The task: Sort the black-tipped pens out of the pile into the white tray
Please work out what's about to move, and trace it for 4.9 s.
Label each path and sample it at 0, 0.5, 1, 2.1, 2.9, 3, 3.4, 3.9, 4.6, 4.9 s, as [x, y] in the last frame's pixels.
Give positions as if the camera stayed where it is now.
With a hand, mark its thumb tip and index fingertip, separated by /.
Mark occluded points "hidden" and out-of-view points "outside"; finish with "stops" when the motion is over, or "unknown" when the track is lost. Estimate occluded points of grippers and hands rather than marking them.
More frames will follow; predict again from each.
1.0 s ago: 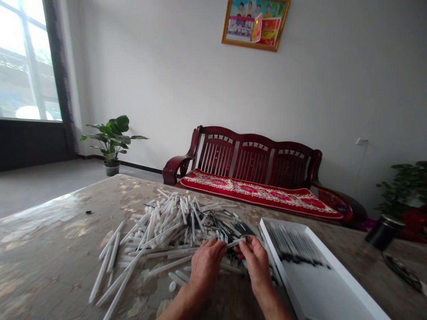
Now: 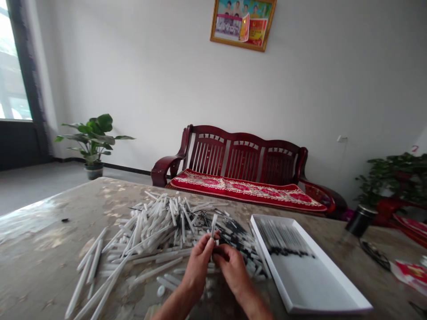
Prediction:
translucent white pen: [213, 229] [213, 229] [264, 219] hidden hidden hidden hidden hidden hidden hidden
left hand: [214, 238]/[219, 236] [215, 238]/[222, 239] [212, 237]/[215, 239] [191, 230]/[198, 231] [182, 228]/[188, 227] [180, 227]/[186, 227] [176, 224]/[182, 227] [188, 227]/[194, 233] [206, 231]/[207, 238] [213, 234]/[211, 240]
right hand: [213, 254]/[210, 251] [215, 254]/[209, 247] [261, 231]/[260, 233] [260, 237]/[257, 236] [201, 243]/[201, 238] [198, 244]/[199, 241] [194, 253]/[192, 249] [210, 249]/[207, 250] [217, 248]/[212, 245] [218, 248]/[214, 249]

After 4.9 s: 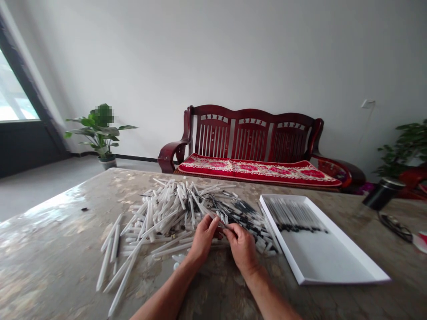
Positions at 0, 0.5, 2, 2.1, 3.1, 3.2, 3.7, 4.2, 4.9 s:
translucent white pen: [216, 221] [204, 212] [201, 212] [203, 214] [212, 219] [212, 220] [216, 221] [217, 218] [209, 220]
left hand: [221, 216]/[220, 221] [216, 214]/[215, 216] [215, 212]/[212, 214] [216, 213]/[213, 215] [221, 217]/[219, 220] [221, 218]/[220, 220] [224, 219]/[224, 221] [215, 216]/[216, 214] [220, 218]/[217, 217]
right hand: [228, 228]/[224, 229] [248, 222]/[242, 219] [240, 224]/[237, 222] [238, 224]/[236, 222] [236, 219]/[234, 219] [235, 219]/[233, 219] [231, 222]/[230, 219] [234, 237]/[224, 236] [231, 226]/[232, 224]

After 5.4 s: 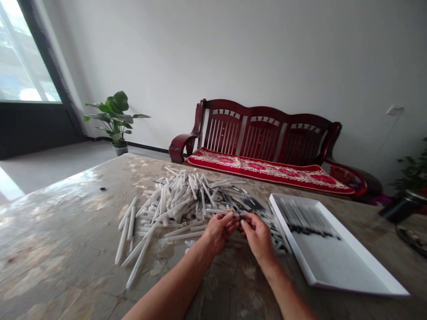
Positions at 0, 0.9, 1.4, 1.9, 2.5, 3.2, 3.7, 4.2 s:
translucent white pen: [224, 212] [226, 212] [228, 214] [230, 213] [229, 213] [238, 218] [239, 219] [232, 216]
left hand: [233, 213]/[231, 211] [238, 214]/[233, 213] [242, 217]/[237, 216] [242, 217]/[237, 216] [243, 219]/[237, 217] [240, 212]/[245, 231] [239, 213]/[237, 215] [236, 212]/[233, 213]
right hand: [241, 220]/[241, 216] [243, 217]/[242, 216] [248, 216]/[245, 226] [246, 218]/[244, 225] [246, 217]/[244, 228] [254, 213]/[254, 234] [268, 222]/[266, 222] [263, 235]/[258, 234]

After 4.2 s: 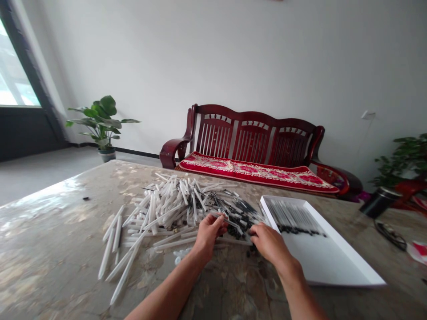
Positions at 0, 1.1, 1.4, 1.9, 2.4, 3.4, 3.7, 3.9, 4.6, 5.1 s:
translucent white pen: [223, 220] [226, 218] [225, 217] [227, 218] [226, 219] [226, 216] [232, 220] [249, 207] [276, 207] hidden
left hand: [226, 215]/[224, 217] [223, 213]/[221, 214] [222, 211]/[219, 214] [222, 213]/[220, 214] [224, 214]/[222, 215] [222, 212]/[219, 213] [228, 217]/[227, 218] [236, 224]/[233, 221] [237, 235]/[240, 238] [244, 255]/[251, 258]
right hand: [254, 238]/[250, 237] [246, 225]/[241, 222] [245, 223]/[241, 222] [244, 225]/[239, 221] [240, 226]/[234, 221] [233, 223]/[234, 215] [233, 219]/[231, 216] [261, 201]/[257, 203] [274, 204]/[275, 210] [269, 205]/[265, 205]

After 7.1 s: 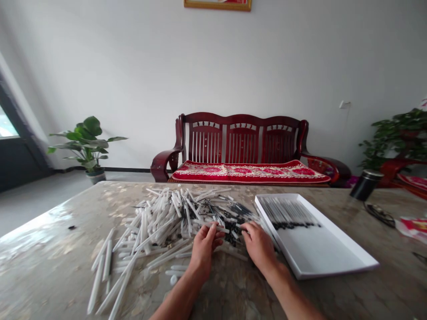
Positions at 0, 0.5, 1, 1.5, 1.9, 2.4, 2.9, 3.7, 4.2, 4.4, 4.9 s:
translucent white pen: [212, 227] [202, 224] [196, 224] [198, 224] [198, 224] [202, 220] [216, 226] [207, 209] [211, 214] [212, 215] [216, 214]
left hand: [219, 224]/[218, 225] [209, 219]/[208, 223] [199, 222]/[201, 223] [202, 222]/[203, 222] [201, 222]/[201, 222] [206, 217]/[205, 220] [218, 223]/[216, 226] [210, 205]/[209, 207] [214, 210]/[212, 211] [217, 211]/[214, 212] [218, 212]/[216, 213]
right hand: [245, 232]/[239, 229] [243, 237]/[237, 237] [246, 231]/[240, 230] [247, 230]/[241, 229] [247, 230]/[241, 229] [249, 228]/[241, 226] [228, 231]/[229, 225] [237, 226]/[229, 224] [235, 218]/[231, 218] [234, 216]/[233, 215] [231, 216]/[233, 213]

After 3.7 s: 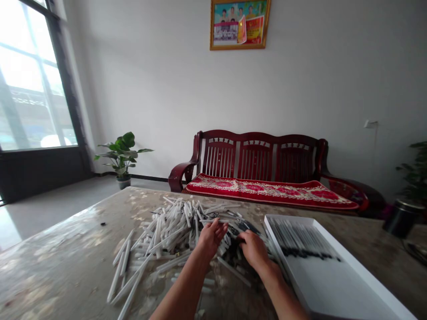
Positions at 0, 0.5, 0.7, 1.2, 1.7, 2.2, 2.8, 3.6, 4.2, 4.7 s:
translucent white pen: [215, 222] [219, 227] [220, 228] [224, 229] [229, 229] [231, 229] [233, 230] [234, 230] [221, 226] [237, 226]
left hand: [219, 218]/[217, 220] [222, 224]/[220, 225] [225, 225]/[222, 226] [226, 226]/[224, 227] [229, 225]/[227, 227] [231, 226]/[229, 227] [233, 226]/[231, 228] [233, 225]/[232, 229] [224, 221]/[224, 227] [230, 231]/[233, 229]
right hand: [244, 244]/[236, 241] [242, 235]/[239, 235] [241, 233]/[240, 232] [238, 233]/[240, 229] [240, 231]/[241, 227] [245, 227]/[242, 238] [243, 229]/[243, 241] [243, 230]/[243, 241] [239, 253]/[240, 249] [252, 230]/[247, 228]

